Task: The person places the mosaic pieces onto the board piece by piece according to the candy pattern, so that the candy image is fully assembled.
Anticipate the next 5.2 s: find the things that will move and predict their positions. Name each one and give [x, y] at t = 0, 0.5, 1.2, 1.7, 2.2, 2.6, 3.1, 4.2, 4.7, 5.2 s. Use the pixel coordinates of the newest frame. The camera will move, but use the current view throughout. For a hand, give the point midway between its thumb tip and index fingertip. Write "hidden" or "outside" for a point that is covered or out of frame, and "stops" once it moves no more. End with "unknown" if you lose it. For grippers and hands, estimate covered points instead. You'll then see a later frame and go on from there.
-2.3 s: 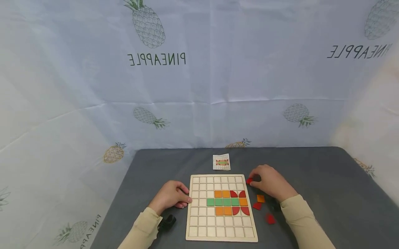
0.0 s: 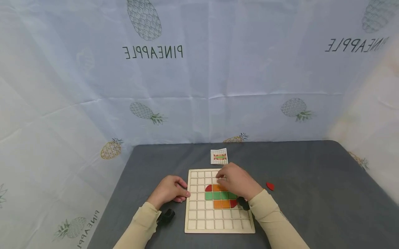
red quarter-circle tile: [269, 211] [269, 211] [269, 211] [269, 208] [265, 206] [242, 197] [213, 200] [209, 203] stops
right hand: [218, 183] [258, 194] [270, 219] [271, 217] [267, 214] [245, 205] [215, 205] [212, 209] [212, 209] [241, 196]

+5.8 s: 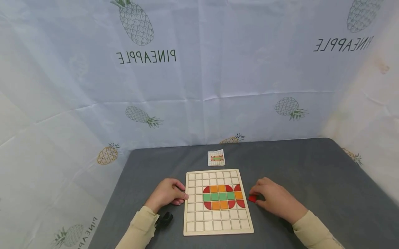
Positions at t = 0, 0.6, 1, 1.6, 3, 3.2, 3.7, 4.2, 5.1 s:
red quarter-circle tile: [252, 199] [253, 198] [253, 196] [214, 184] [197, 189] stops
orange square tile: [256, 191] [256, 191] [256, 191] [256, 191] [256, 191] [256, 191] [256, 191] [256, 191] [232, 187]
right hand: [254, 204] [254, 205] [253, 202] [215, 188] [199, 193] [206, 190] [246, 196] [257, 195] [234, 192]

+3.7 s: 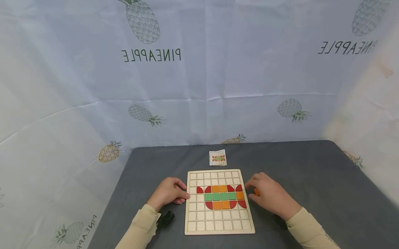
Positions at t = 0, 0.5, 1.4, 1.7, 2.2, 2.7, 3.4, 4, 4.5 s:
orange square tile: [257, 192] [258, 192] [234, 187] [217, 188] [201, 196] stops
right hand: [248, 196] [259, 196] [236, 193] [219, 193] [202, 200] [201, 201] [204, 198] [251, 189] [276, 194]

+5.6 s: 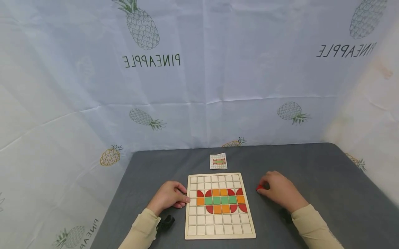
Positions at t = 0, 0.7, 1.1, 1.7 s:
red quarter-circle tile: [260, 187] [221, 191] [204, 203] [200, 209]
right hand: [260, 193] [219, 196] [203, 208] [200, 214]

